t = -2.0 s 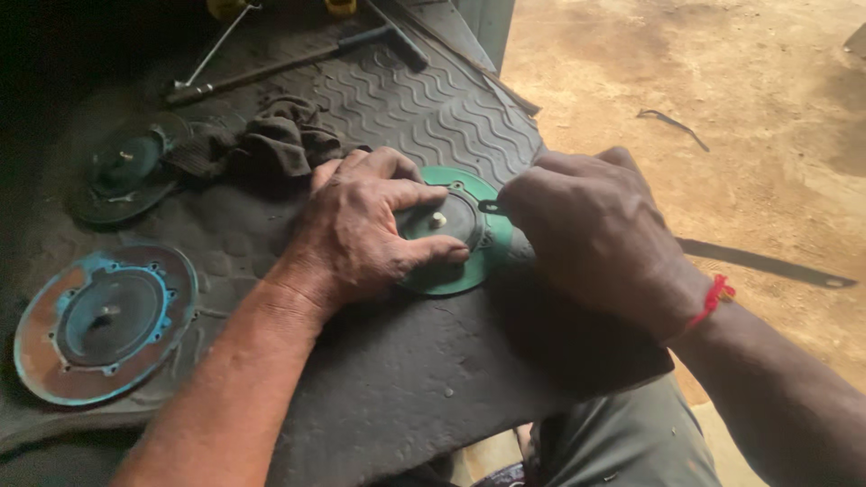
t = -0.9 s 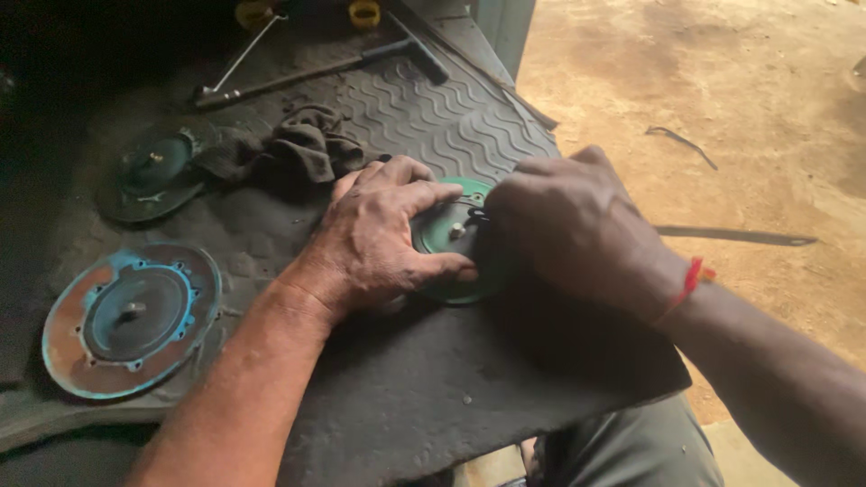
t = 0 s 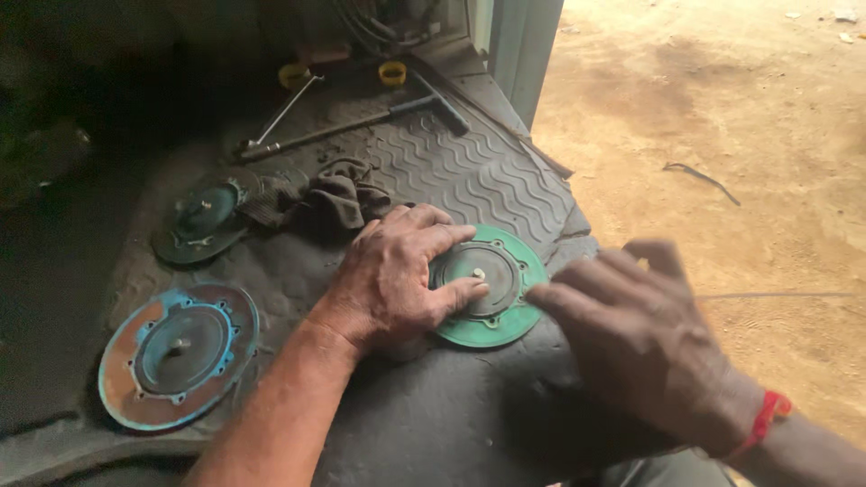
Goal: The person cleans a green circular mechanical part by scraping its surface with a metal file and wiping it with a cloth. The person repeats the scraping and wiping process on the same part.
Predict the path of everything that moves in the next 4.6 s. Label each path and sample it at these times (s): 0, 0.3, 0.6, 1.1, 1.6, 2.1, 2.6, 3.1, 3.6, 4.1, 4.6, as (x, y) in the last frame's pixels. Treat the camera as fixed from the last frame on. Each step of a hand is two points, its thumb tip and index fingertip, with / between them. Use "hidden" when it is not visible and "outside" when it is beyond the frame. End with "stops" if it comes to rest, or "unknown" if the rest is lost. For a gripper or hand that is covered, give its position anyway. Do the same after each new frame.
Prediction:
green circular diaphragm disc: (480, 283) (478, 286) (479, 289) (477, 293) (474, 281) (483, 285) (482, 283) (476, 281) (467, 277) stops
long flat metal file blade: (690, 296) (575, 141) (460, 141) (451, 154) (482, 150) stops
dark dirty cloth: (329, 200) (329, 200) (329, 200) (337, 171) (486, 260) (466, 245) (464, 247) (485, 245) (491, 235) (471, 228) (463, 220)
left hand: (483, 296)/(471, 232) (485, 306)/(467, 240) (484, 310)/(469, 245) (486, 317)/(468, 241) (489, 320)/(463, 217) (487, 321)/(464, 218) (483, 323)/(461, 219) (483, 320)/(447, 219) (484, 307)/(441, 179) (477, 307)/(434, 181) (478, 309)/(432, 180)
right hand: (557, 308)/(529, 295) (466, 168)/(447, 172) (359, 157)/(337, 157) (346, 163)/(338, 157) (500, 286)/(486, 262) (481, 241)/(470, 232) (487, 252)/(467, 251) (500, 250)/(496, 249) (516, 271)/(519, 276) (499, 253)/(494, 253) (479, 243)/(467, 244)

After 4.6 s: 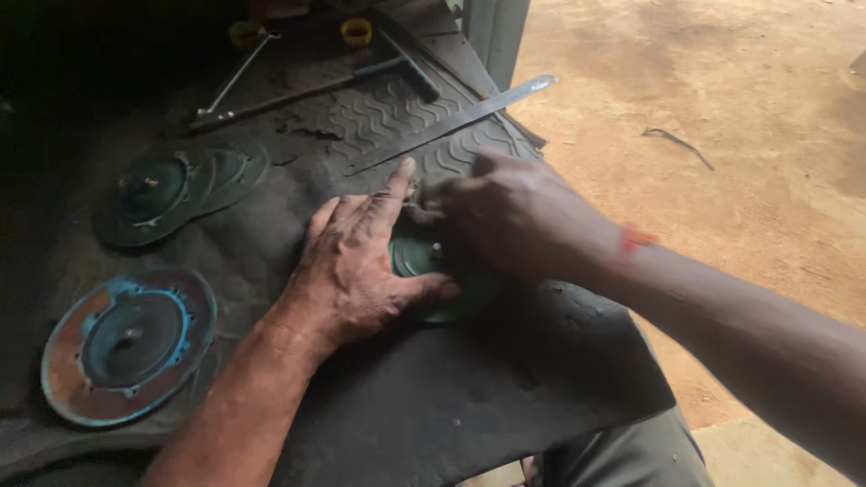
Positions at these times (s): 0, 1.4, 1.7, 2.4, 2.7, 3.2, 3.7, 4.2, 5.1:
green circular diaphragm disc: (440, 260) (436, 254) (439, 252) (438, 254) (439, 254) (435, 247) (446, 251) (429, 241) (450, 249)
dark dirty cloth: (433, 203) (474, 251) (661, 213) (463, 242) (466, 242) (424, 296) (488, 287) (425, 250) (613, 272)
left hand: (452, 295)/(402, 159) (436, 259)/(425, 224) (467, 298)/(441, 190) (445, 267)/(423, 203) (446, 261)/(422, 205) (397, 293)/(402, 195) (411, 306)/(396, 193) (406, 300)/(396, 182) (463, 235)/(438, 227)
right hand: (452, 227)/(439, 228) (526, 300)/(512, 295) (688, 168)/(644, 173) (484, 246)/(474, 247) (475, 250)/(463, 241) (450, 309)/(416, 280) (535, 305)/(502, 289) (474, 310)/(410, 283) (656, 264)/(624, 243)

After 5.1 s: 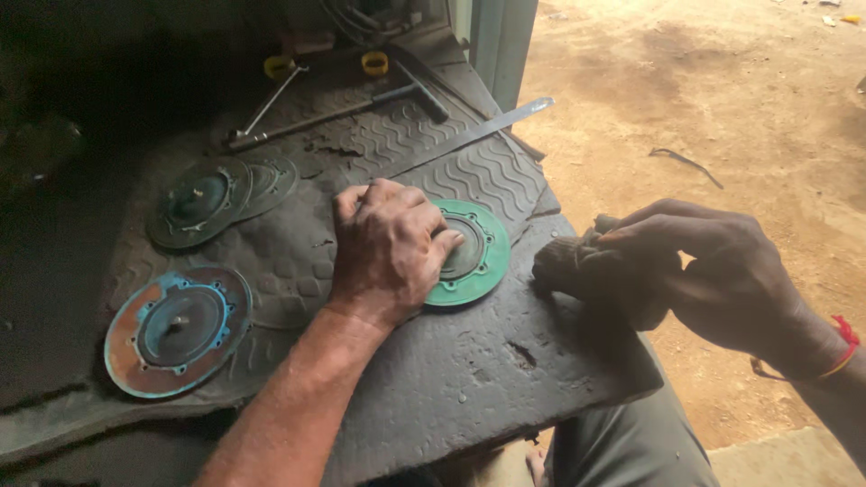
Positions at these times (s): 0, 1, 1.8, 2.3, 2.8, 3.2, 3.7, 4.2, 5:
green circular diaphragm disc: (452, 250) (469, 282) (469, 290) (459, 271) (477, 286) (466, 275) (467, 272) stops
dark dirty cloth: (602, 271) (416, 241) (387, 240) (521, 238) (396, 235) (573, 230) (541, 230) (596, 234) (514, 218)
left hand: (463, 238)/(441, 231) (456, 301)/(382, 190) (426, 310)/(352, 188) (424, 307)/(359, 189) (418, 306)/(359, 189) (443, 300)/(397, 211) (468, 290)/(423, 213) (413, 233)/(408, 218) (413, 206)/(430, 212)
right hand: (639, 261)/(609, 243) (445, 261)/(437, 255) (405, 275)/(394, 269) (525, 210)/(510, 213) (438, 260)/(403, 246) (556, 263)/(533, 234) (539, 300)/(511, 272) (474, 273)/(478, 267) (489, 281)/(484, 269)

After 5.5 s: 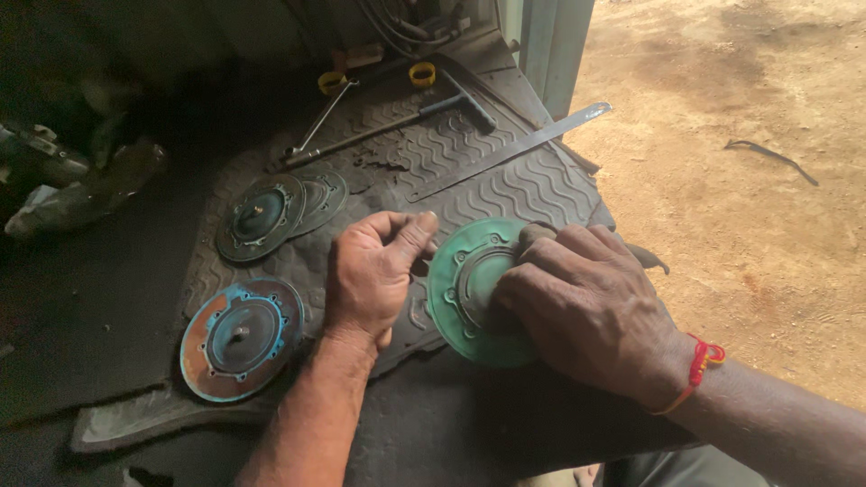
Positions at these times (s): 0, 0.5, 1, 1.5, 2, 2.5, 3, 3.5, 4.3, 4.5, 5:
green circular diaphragm disc: (490, 289) (494, 287) (493, 290) (491, 289) (484, 298) (483, 284) (455, 246) (389, 207) (450, 276) stops
long flat metal file blade: (513, 152) (513, 152) (513, 152) (513, 152) (513, 152) (513, 152) (513, 152) (513, 152) (521, 160) (519, 168) (539, 158)
dark dirty cloth: (541, 238) (545, 235) (539, 236) (536, 237) (523, 242) (526, 237) (553, 249) (566, 238) (317, 161) stops
left hand: (431, 218)/(434, 230) (456, 228)/(452, 237) (429, 220)/(436, 246) (447, 225)/(442, 246) (435, 225)/(438, 262) (462, 251)/(465, 265) (438, 241)/(432, 234) (356, 191)/(348, 164) (435, 242)/(430, 221) (441, 250)/(434, 239) (429, 231)/(419, 212)
right hand: (514, 305)/(508, 292) (517, 299)/(513, 287) (513, 303)/(514, 290) (514, 302)/(512, 293) (506, 310)/(503, 295) (507, 295)/(503, 283) (508, 331)/(516, 291) (556, 241)/(550, 235) (490, 204)/(470, 202) (506, 207)/(504, 198) (498, 206)/(479, 189)

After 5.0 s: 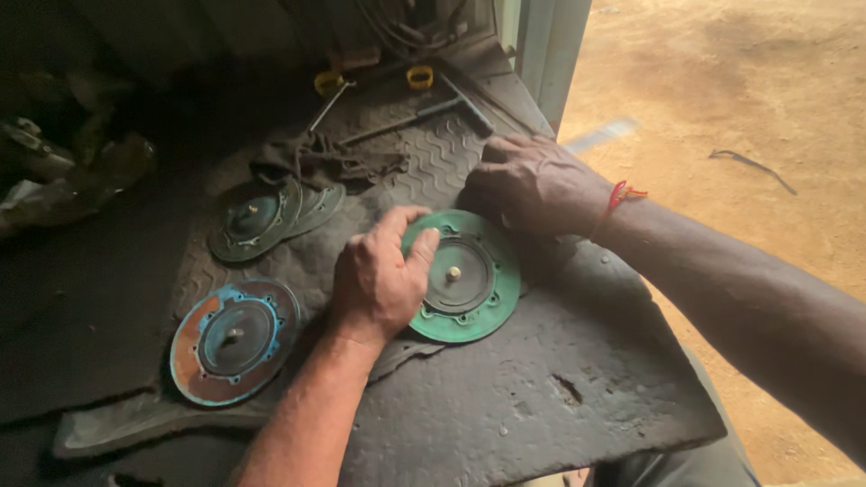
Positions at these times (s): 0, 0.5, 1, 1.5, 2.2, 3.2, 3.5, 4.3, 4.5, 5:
green circular diaphragm disc: (455, 276) (451, 275) (453, 271) (473, 261) (479, 254) (488, 252) (485, 247) (493, 251) (495, 254) (486, 250)
long flat metal file blade: (541, 160) (675, 128) (727, 152) (740, 251) (714, 224) (703, 286) (697, 281) (762, 299) (748, 289) (721, 261)
left hand: (433, 232)/(423, 212) (426, 231)/(418, 203) (428, 231)/(420, 207) (485, 276)/(447, 200) (494, 325)/(473, 222) (509, 307)/(470, 229) (512, 302)/(468, 225) (503, 241)/(495, 235) (509, 240)/(489, 234) (485, 305)/(479, 223)
right hand: (500, 208)/(482, 191) (619, 84)/(613, 73) (694, 154)/(660, 153) (640, 256)/(624, 239) (602, 234)/(588, 228) (595, 267)/(580, 257) (589, 268)/(572, 262) (617, 285)/(611, 261) (625, 278)/(618, 255) (600, 265)/(589, 248)

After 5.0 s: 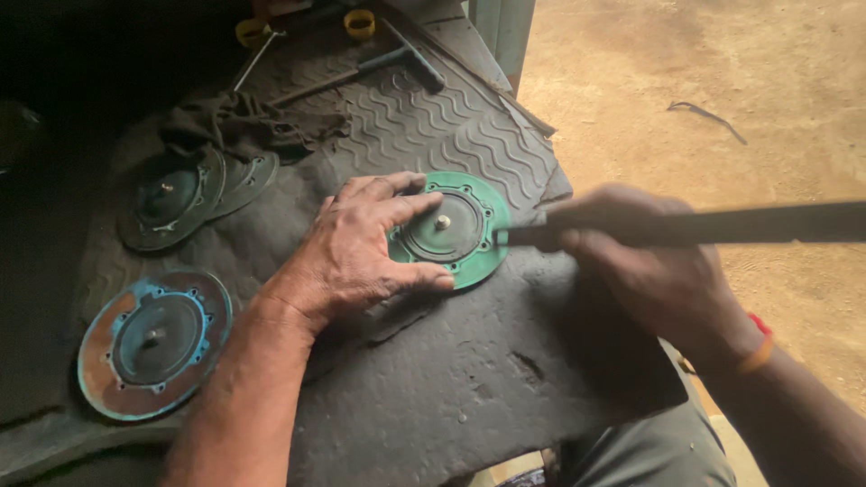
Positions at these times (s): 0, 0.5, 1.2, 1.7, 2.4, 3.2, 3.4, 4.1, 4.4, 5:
long flat metal file blade: (697, 229) (673, 222) (653, 266) (650, 274) (690, 255) (702, 235) (698, 257) (671, 251) (679, 244) (663, 316)
left hand: (445, 290)/(435, 199) (446, 304)/(436, 199) (448, 303)/(438, 197) (449, 302)/(439, 201) (437, 225)/(437, 210) (467, 306)/(452, 192) (468, 305)/(451, 194) stops
right hand: (567, 239)/(555, 221) (558, 236)/(546, 226) (544, 266)/(528, 252) (539, 268)/(517, 254) (582, 255)/(569, 229) (581, 255)/(563, 246) (562, 259)/(546, 250) (559, 265)/(538, 251) (562, 267)/(539, 249) (549, 286)/(524, 263)

